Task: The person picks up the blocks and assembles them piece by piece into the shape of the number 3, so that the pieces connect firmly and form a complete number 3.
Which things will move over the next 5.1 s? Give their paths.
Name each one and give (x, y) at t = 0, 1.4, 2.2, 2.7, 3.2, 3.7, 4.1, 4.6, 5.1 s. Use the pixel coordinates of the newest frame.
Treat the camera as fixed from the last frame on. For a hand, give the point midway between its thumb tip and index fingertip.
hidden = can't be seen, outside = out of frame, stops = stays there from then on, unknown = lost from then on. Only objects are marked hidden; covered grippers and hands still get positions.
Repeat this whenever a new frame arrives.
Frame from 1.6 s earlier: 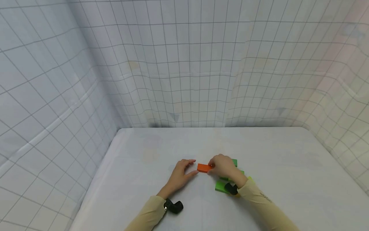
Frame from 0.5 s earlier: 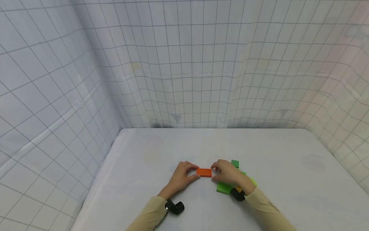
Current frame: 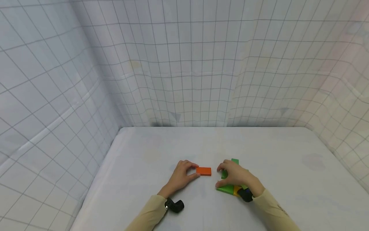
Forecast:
green square block: (224, 174) (230, 175) (230, 174) (230, 174) (229, 172) (220, 169) (216, 169) stops
green rectangular block: (225, 188) (236, 186) stops
yellow square block: (238, 191) (249, 195) stops
right hand: (211, 179) (219, 178) (221, 172) (219, 170) (221, 173) (212, 170) (208, 170) stops

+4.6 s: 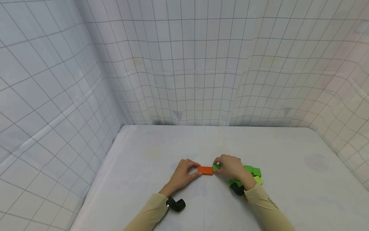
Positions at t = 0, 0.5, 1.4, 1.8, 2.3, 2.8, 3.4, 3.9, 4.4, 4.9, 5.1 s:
dark green square block: (237, 161) (237, 161) (237, 161) (237, 161) (237, 161) (237, 161) (237, 161) (237, 161) (236, 162) (225, 160) (221, 159)
right hand: (208, 169) (207, 170) (205, 172) (205, 172) (207, 167) (222, 179) (227, 186) (232, 165) (230, 161) (219, 159) (215, 159)

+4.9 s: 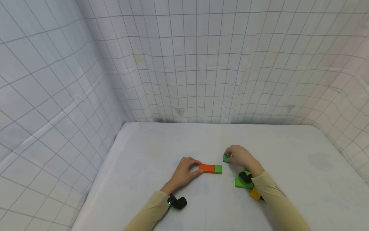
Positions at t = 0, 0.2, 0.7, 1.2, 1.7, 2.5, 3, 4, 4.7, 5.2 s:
lime square block: hidden hidden hidden hidden hidden hidden hidden (245, 174) (234, 168) (231, 169)
right hand: (220, 157) (217, 157) (219, 158) (217, 160) (217, 162) (217, 163) (217, 163) (235, 170) (228, 166) (224, 170)

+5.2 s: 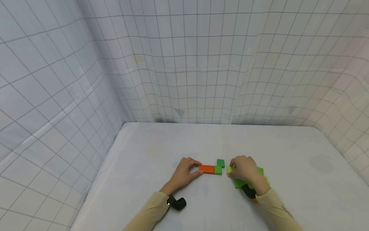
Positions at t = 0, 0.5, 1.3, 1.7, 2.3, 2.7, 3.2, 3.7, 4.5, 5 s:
lime square block: (231, 170) (230, 176) (227, 182) (223, 181) (222, 180) stops
green rectangular block: (243, 184) (243, 184) (243, 184) (243, 184) (243, 184) (243, 184) (243, 184) (243, 184) (249, 186) (251, 186)
right hand: (224, 172) (223, 178) (224, 183) (220, 183) (219, 181) (219, 180) (219, 180) (226, 181) (235, 189) (242, 171)

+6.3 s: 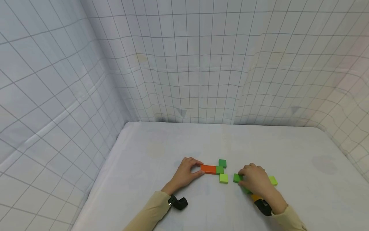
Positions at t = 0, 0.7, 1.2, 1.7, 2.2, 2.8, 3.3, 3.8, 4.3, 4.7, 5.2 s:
green square block: (238, 178) (234, 188) (234, 187) (231, 191) (227, 191) (225, 189) stops
right hand: (233, 180) (231, 189) (230, 191) (226, 194) (223, 195) (221, 193) (221, 192) (220, 191) (236, 188) (242, 189) (240, 190)

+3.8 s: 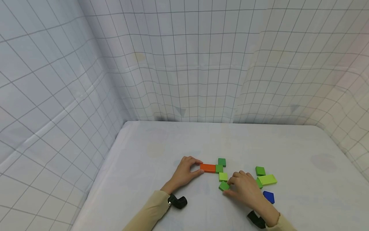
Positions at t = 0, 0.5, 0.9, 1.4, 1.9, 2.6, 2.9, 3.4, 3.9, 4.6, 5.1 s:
green rectangular block: (254, 185) (254, 185) (253, 185) (250, 186) (245, 189) (245, 197) (240, 204) (226, 211) (217, 210) (209, 197) (209, 193)
right hand: (220, 190) (236, 187) (241, 188) (239, 189) (239, 190) (242, 194) (239, 201) (224, 213) (216, 213) (210, 200) (210, 195)

